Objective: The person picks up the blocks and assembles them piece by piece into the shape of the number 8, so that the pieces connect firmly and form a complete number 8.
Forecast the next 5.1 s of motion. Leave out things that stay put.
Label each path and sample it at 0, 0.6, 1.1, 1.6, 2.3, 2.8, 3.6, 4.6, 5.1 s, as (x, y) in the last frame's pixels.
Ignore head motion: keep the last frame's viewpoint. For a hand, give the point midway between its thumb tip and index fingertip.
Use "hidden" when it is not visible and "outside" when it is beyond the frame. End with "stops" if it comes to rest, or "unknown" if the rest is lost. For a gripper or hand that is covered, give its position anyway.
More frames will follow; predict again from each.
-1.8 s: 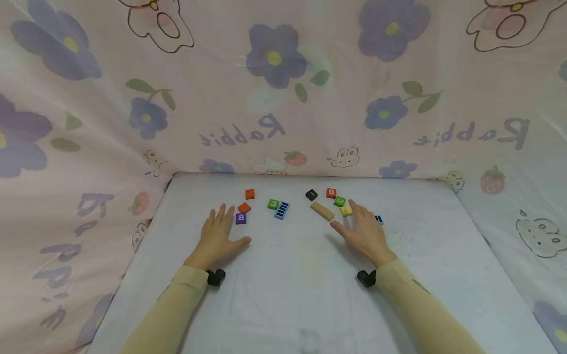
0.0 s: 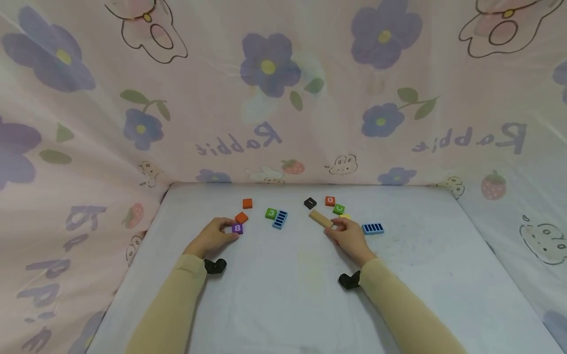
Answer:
purple number 8 tile: (237, 229) (237, 231) (239, 233) (259, 242) (268, 241) (269, 240) stops
long wooden block: (322, 219) (321, 220) (314, 233) (295, 243) (294, 245) (292, 248) stops
left hand: (238, 230) (238, 232) (240, 235) (259, 243) (269, 241) (270, 241) stops
right hand: (332, 227) (332, 227) (327, 238) (309, 245) (307, 246) (306, 248) stops

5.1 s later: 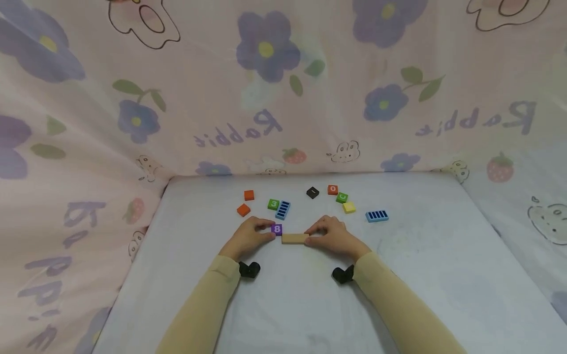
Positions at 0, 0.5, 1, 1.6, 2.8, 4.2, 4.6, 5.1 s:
plain orange tile: (244, 209) (244, 209) (244, 209) (244, 209) (245, 222) (277, 249) stops
left hand: (278, 231) (258, 216) (240, 209) (244, 212) (245, 225) (277, 252) stops

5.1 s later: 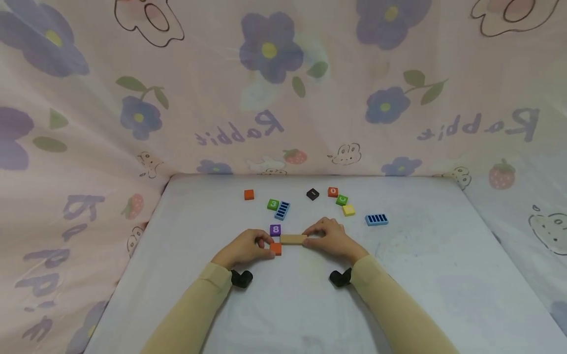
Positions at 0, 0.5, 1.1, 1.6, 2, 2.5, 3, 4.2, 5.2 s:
yellow tile: (349, 209) (349, 209) (349, 209) (349, 209) (348, 210) (349, 212) (327, 214) (311, 228) (311, 229)
right hand: (307, 240) (307, 239) (339, 228) (355, 214) (353, 211) (356, 215) (334, 218) (316, 230) (316, 229)

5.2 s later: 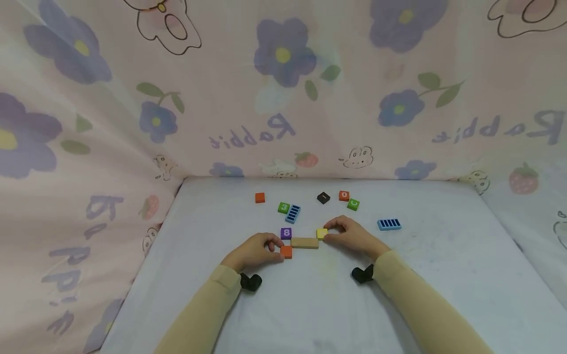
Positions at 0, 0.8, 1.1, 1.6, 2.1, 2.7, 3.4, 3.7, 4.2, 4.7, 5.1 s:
green letter C tile: (353, 205) (353, 204) (353, 205) (351, 207) (346, 208) (343, 211) (332, 245) (329, 257) (326, 256) stops
right hand: (327, 233) (357, 206) (359, 206) (356, 209) (352, 212) (349, 216) (338, 250) (336, 261) (332, 259) stops

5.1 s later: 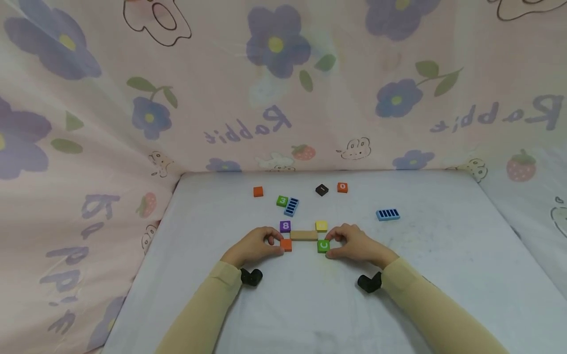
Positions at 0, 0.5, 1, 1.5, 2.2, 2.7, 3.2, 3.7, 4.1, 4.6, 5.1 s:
black tile: (322, 190) (322, 190) (322, 190) (322, 190) (322, 190) (322, 190) (322, 189) (321, 192) (325, 201) (320, 206) (320, 213)
right hand: (329, 250) (330, 251) (329, 250) (329, 249) (339, 220) (329, 194) (326, 189) (323, 191) (326, 202) (323, 203) (322, 210)

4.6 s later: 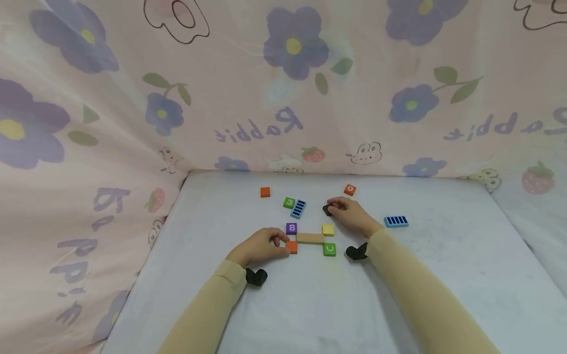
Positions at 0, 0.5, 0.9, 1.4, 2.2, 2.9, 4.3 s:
left hand: (291, 250) (290, 250) (291, 249) (290, 250) (291, 250) (289, 243) (288, 207)

